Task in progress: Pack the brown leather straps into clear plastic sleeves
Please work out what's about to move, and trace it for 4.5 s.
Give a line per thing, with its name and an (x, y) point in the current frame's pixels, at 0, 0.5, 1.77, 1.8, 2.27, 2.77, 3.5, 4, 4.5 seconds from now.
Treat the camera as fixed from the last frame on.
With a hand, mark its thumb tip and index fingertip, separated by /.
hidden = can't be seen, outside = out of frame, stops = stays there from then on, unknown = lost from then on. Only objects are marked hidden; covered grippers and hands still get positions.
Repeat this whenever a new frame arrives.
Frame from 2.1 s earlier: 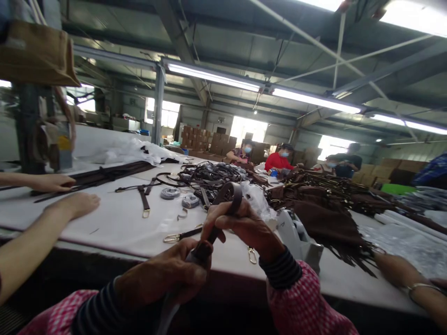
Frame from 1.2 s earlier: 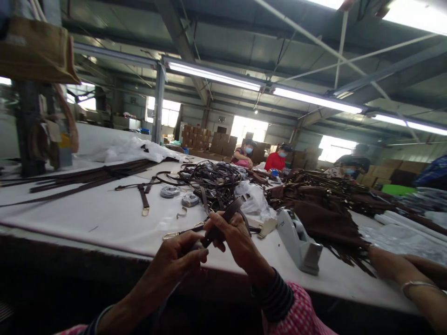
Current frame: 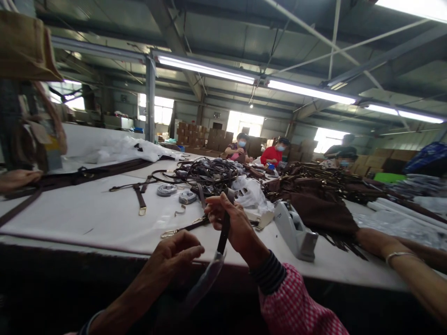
brown leather strap: (225, 228) (224, 229) (181, 191) (177, 193) (194, 187) (207, 183) (210, 153) (224, 99) (217, 124)
clear plastic sleeve: (204, 282) (212, 286) (139, 260) (136, 260) (155, 255) (169, 246) (156, 230) (173, 193) (195, 195)
left hand: (203, 245)/(200, 250) (219, 250)/(217, 263) unknown
right hand: (221, 192)/(205, 202) (227, 188)/(208, 198) (156, 193)/(137, 192) (155, 192)/(138, 190) (182, 180)/(165, 179) unknown

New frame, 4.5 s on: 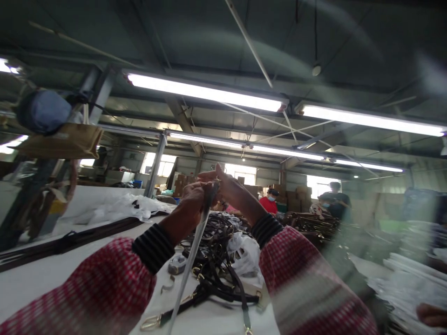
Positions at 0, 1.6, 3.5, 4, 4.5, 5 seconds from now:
brown leather strap: (210, 198) (195, 332) (175, 271) outside (172, 307) (179, 251)
clear plastic sleeve: (190, 261) outside (178, 288) outside (172, 307) (176, 280)
right hand: (213, 164)/(199, 178) (214, 323)/(211, 315) (171, 315)/outside outside (168, 325)/(182, 291) outside

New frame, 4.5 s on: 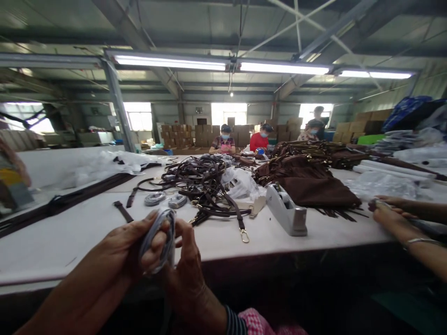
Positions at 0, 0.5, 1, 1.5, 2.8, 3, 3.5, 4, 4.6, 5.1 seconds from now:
brown leather strap: (157, 242) (153, 194) (202, 257) (210, 212) (212, 237) (212, 237) (217, 239) (213, 241) (208, 242) (209, 236)
clear plastic sleeve: (157, 242) (159, 220) (209, 254) (210, 212) (212, 237) (212, 237) (217, 239) (213, 241) (208, 242) (209, 236)
left hand: (165, 220)/(162, 229) (154, 180)/(161, 183) (193, 273)/(190, 274) (204, 194)/(212, 200) (217, 244)/(212, 249) (220, 246)/(211, 249) (221, 250)/(218, 245) (214, 248)/(213, 242) (207, 254)/(215, 242) (207, 247)/(218, 233)
right hand: (160, 253)/(169, 226) (174, 266)/(165, 280) (225, 237)/(226, 233) (223, 217)/(223, 228) (231, 242)/(233, 242) (228, 241)/(226, 236) (226, 241)/(218, 241) (225, 241)/(217, 240) (221, 242)/(209, 235) (219, 241)/(211, 231)

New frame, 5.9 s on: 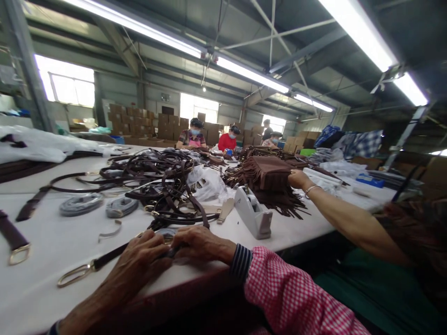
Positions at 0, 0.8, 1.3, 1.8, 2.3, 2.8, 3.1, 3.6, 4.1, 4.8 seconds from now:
brown leather strap: (166, 239) (166, 242) (160, 234) (163, 242) (167, 253) (170, 261) (176, 250) (175, 236) (173, 241) (171, 238)
clear plastic sleeve: (166, 239) (166, 242) (160, 234) (163, 242) (167, 253) (170, 261) (176, 250) (175, 236) (173, 241) (171, 238)
small paper strip: hidden hidden hidden (222, 216) (219, 220) (191, 279) (184, 272) (181, 258) (179, 248) (178, 248)
left hand: (169, 257)/(170, 260) (172, 252)/(168, 256) (167, 240)/(161, 245) unknown
right hand: (173, 257)/(173, 252) (230, 215)/(224, 216) unknown

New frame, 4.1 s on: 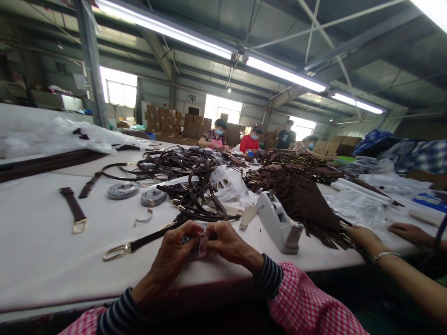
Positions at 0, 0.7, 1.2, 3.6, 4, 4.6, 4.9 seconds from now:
brown leather strap: (198, 238) (195, 235) (195, 237) hidden (195, 237) (186, 229) (185, 226)
clear plastic sleeve: (198, 238) (195, 235) (195, 237) hidden (195, 237) (186, 229) (185, 226)
small paper strip: (203, 247) (201, 246) (202, 246) hidden (197, 248) (191, 230) (188, 227)
left hand: (200, 237)/(203, 235) (200, 251)/(201, 250) (199, 251)/(204, 247) unknown
right hand: (202, 249)/(204, 246) (199, 247)/(199, 247) (204, 241)/(206, 247) (296, 220)/(297, 224) (304, 228)/(307, 232) (301, 247)/(306, 253) (225, 238)/(230, 250)

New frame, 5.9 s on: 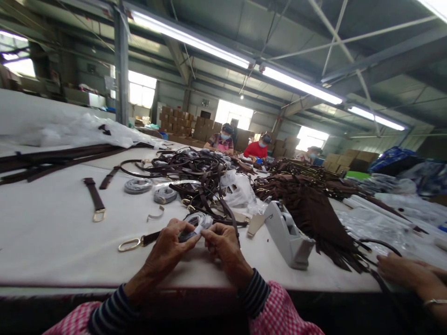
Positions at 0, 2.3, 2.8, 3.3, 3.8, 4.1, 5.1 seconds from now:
brown leather strap with gold hook: hidden hidden (236, 249) (197, 247) (169, 220) (182, 235) (187, 240)
clear plastic sleeve: (184, 182) (184, 182) (184, 182) hidden hidden hidden (188, 168)
left hand: (200, 233)/(195, 234) (189, 224)/(186, 223) (192, 213)/(187, 223) (197, 202)/(191, 209) (156, 178)/(146, 172) (191, 215)/(193, 207) (190, 217)/(195, 207)

